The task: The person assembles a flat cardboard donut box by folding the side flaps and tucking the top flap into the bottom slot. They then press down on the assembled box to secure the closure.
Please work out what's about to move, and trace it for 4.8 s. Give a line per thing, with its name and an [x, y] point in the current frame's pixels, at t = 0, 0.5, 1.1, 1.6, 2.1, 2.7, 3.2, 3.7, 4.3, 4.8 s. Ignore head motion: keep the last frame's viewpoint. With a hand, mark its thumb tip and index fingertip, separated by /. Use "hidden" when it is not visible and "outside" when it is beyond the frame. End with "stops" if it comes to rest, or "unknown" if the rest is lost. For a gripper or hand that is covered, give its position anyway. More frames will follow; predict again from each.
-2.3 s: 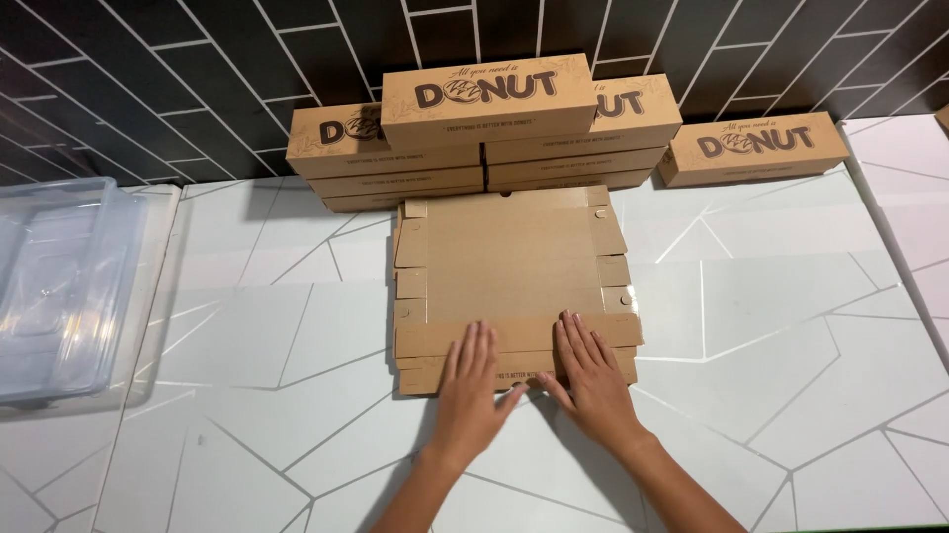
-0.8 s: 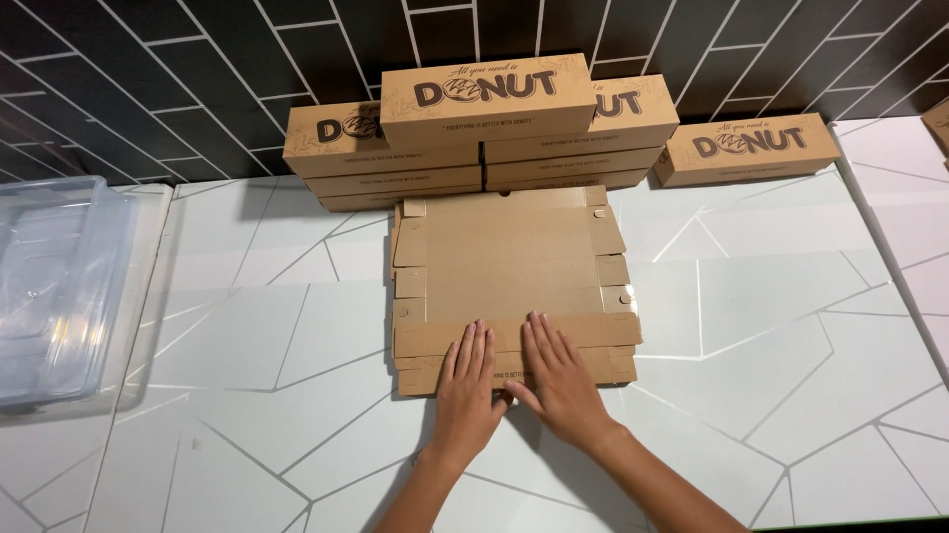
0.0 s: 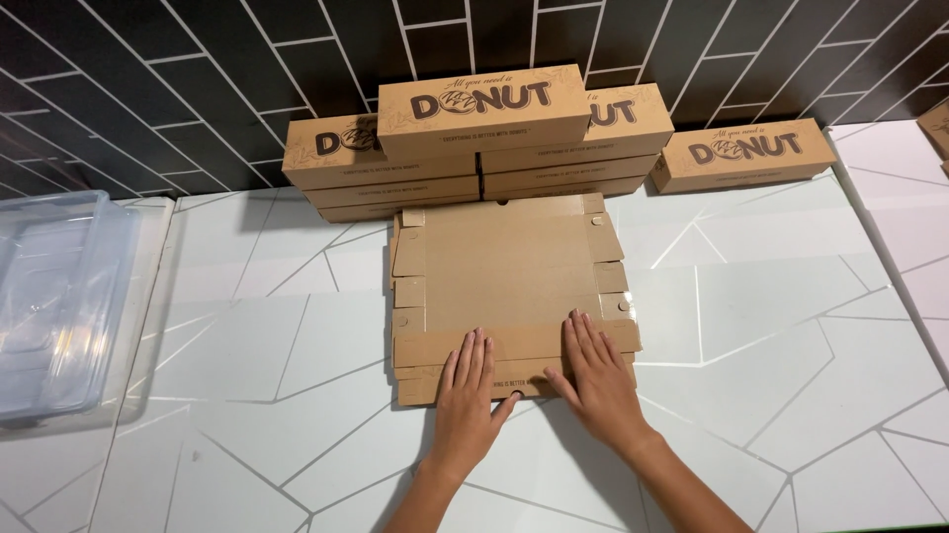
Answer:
left hand: [520, 391]/[492, 338] [518, 389]/[493, 337] [493, 376]/[451, 329] [474, 367]/[440, 326] [494, 383]/[490, 332] [517, 398]/[492, 334] [493, 400]/[492, 334] [519, 377]/[480, 330] [505, 381]/[470, 332] [498, 377]/[454, 323]
right hand: [545, 372]/[564, 320] [538, 372]/[559, 319] [512, 383]/[527, 326] [511, 384]/[527, 327] [484, 403]/[495, 339] [505, 404]/[519, 341] [498, 409]/[513, 351] [531, 376]/[552, 323] [507, 387]/[524, 332] [535, 364]/[562, 309]

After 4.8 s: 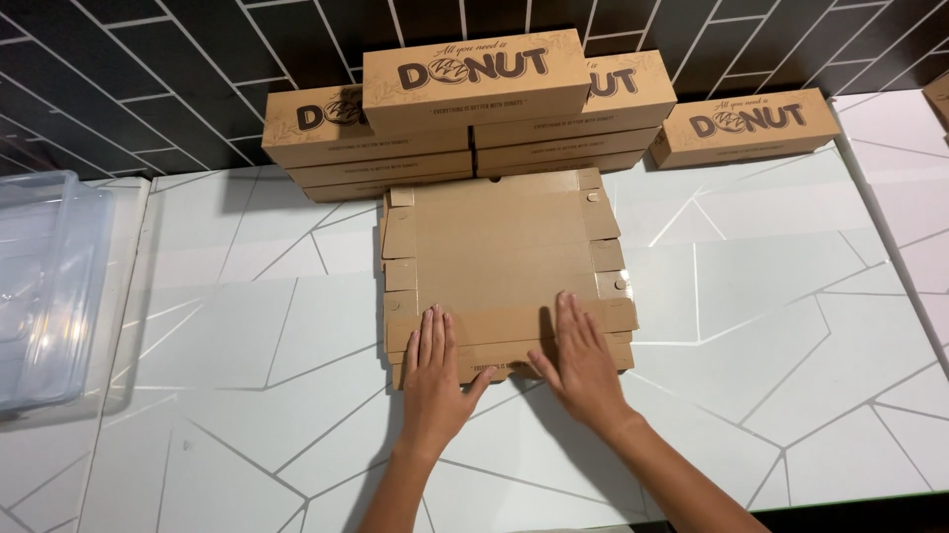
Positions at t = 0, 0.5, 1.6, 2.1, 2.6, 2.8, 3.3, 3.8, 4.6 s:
left hand: [494, 366]/[448, 312] [494, 367]/[448, 313] [497, 367]/[450, 313] [473, 362]/[436, 314] [485, 364]/[450, 315] stops
right hand: [531, 353]/[558, 296] [528, 360]/[557, 306] [535, 361]/[566, 305] [508, 372]/[528, 313] [557, 349]/[587, 299] [503, 374]/[524, 312] [516, 376]/[543, 315] [532, 371]/[570, 313] [506, 386]/[529, 321]

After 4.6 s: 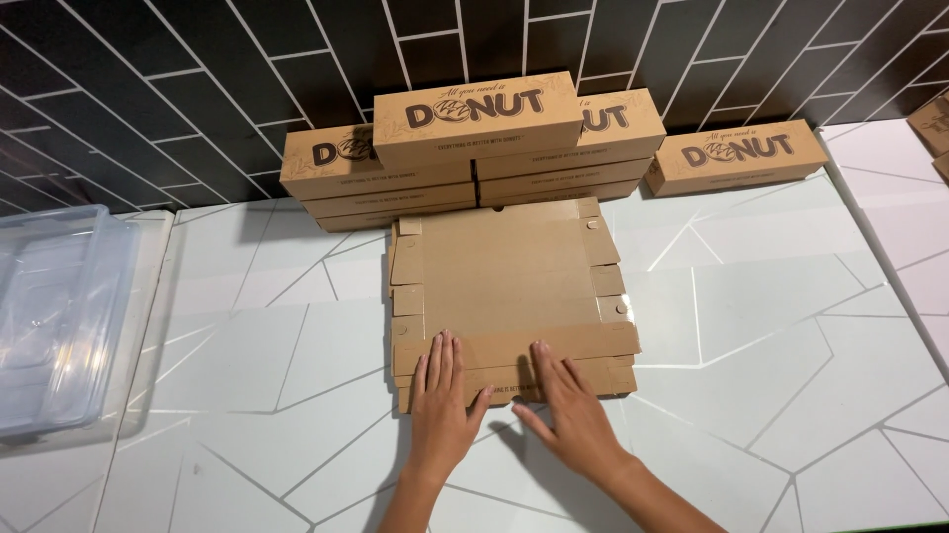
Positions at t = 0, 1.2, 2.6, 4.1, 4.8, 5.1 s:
left hand: [492, 386]/[458, 338] [518, 397]/[512, 350] [500, 392]/[460, 341] [500, 393]/[458, 343] [540, 409]/[518, 349] [477, 389]/[441, 342]
right hand: [512, 408]/[534, 343] [503, 402]/[520, 343] [516, 395]/[534, 337] [556, 382]/[580, 328] [531, 392]/[550, 336] [533, 391]/[553, 335]

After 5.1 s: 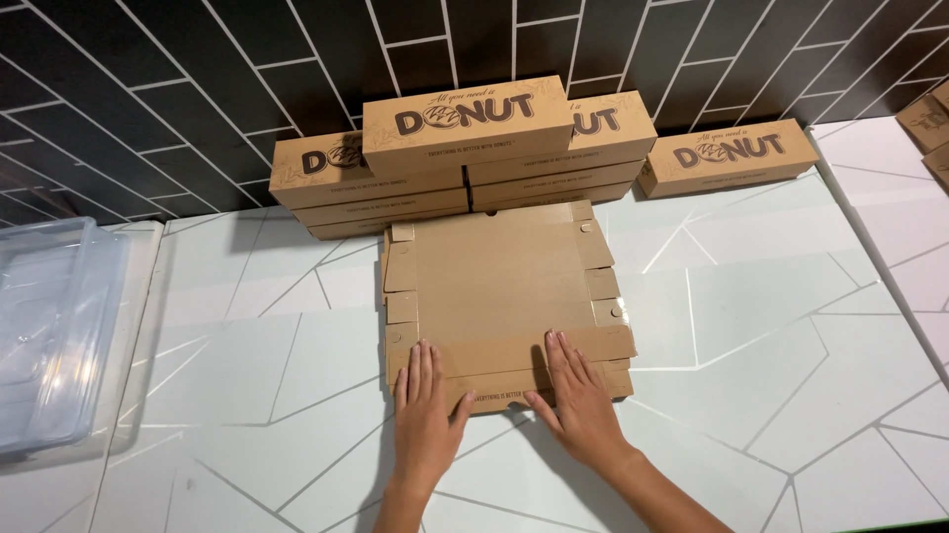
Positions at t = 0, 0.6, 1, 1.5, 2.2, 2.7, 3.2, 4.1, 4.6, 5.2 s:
left hand: [472, 392]/[435, 346] [480, 388]/[445, 343] [483, 390]/[447, 345] [483, 387]/[444, 344] [488, 389]/[447, 343] [490, 393]/[449, 345] [516, 404]/[487, 351] [506, 404]/[487, 349] [517, 402]/[515, 352] [504, 418]/[505, 355]
right hand: [528, 394]/[547, 337] [484, 418]/[495, 354] [537, 388]/[564, 333] [543, 387]/[568, 334] [532, 391]/[559, 335] [529, 392]/[552, 336] [533, 401]/[560, 342] [498, 421]/[509, 358] [489, 418]/[505, 354] [491, 416]/[507, 355]

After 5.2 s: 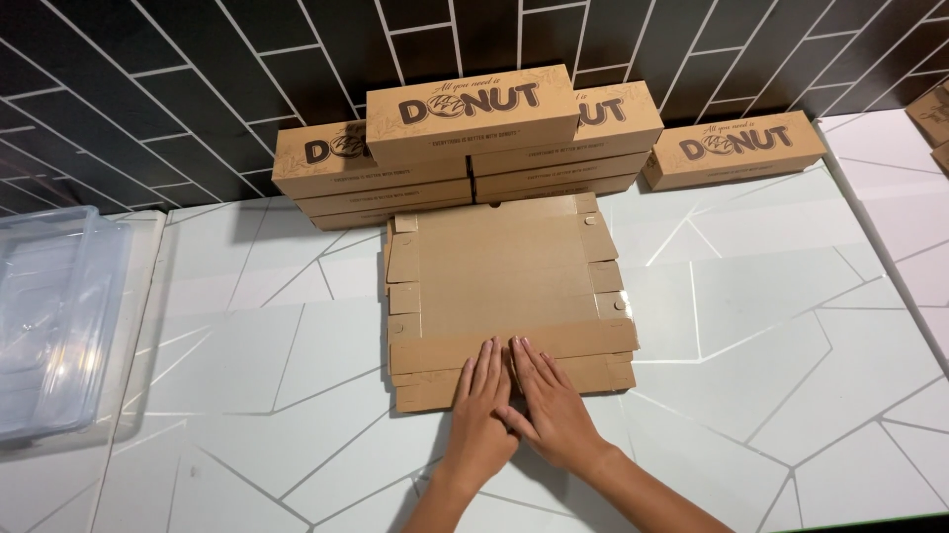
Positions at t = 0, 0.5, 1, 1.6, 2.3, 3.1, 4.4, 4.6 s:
left hand: [508, 408]/[510, 346] [508, 389]/[471, 339] [515, 393]/[471, 338] [447, 359]/[428, 324] [404, 369]/[403, 366] [385, 363]/[388, 348] [392, 297]/[378, 279] [404, 300]/[384, 285]
right hand: [496, 407]/[511, 346] [533, 382]/[560, 324] [541, 375]/[563, 319] [585, 347]/[584, 304] [619, 350]/[618, 341] [630, 339]/[625, 330] [607, 270]/[615, 266] [608, 270]/[613, 266]

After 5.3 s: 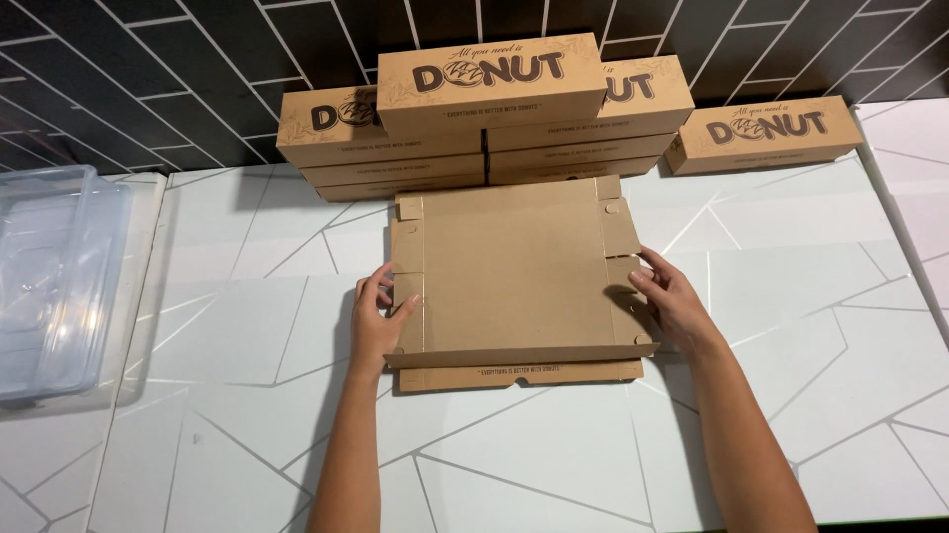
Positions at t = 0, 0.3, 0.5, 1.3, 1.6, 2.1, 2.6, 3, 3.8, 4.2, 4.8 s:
flat cardboard donut box: [517, 272] [523, 275] [522, 293] [518, 343] [518, 338] [517, 310] [507, 314] [510, 336] [509, 314] stops
left hand: [417, 300]/[390, 267] [415, 298]/[387, 270] [413, 297]/[400, 287] [391, 355]/[378, 340] [396, 390]/[391, 349] [397, 369]/[424, 335] [425, 359]/[401, 309] [353, 335]/[358, 300] [491, 278]/[474, 241] [497, 277]/[481, 237] [493, 277]/[482, 240]
right hand: [630, 278]/[633, 249] [604, 292]/[608, 275] [618, 297]/[615, 286] [653, 323]/[660, 317] [647, 360]/[634, 335] [642, 338]/[638, 332] [573, 285]/[569, 256] [529, 335]/[528, 285] [509, 286]/[506, 250] [516, 271]/[524, 236] [529, 270]/[532, 241]

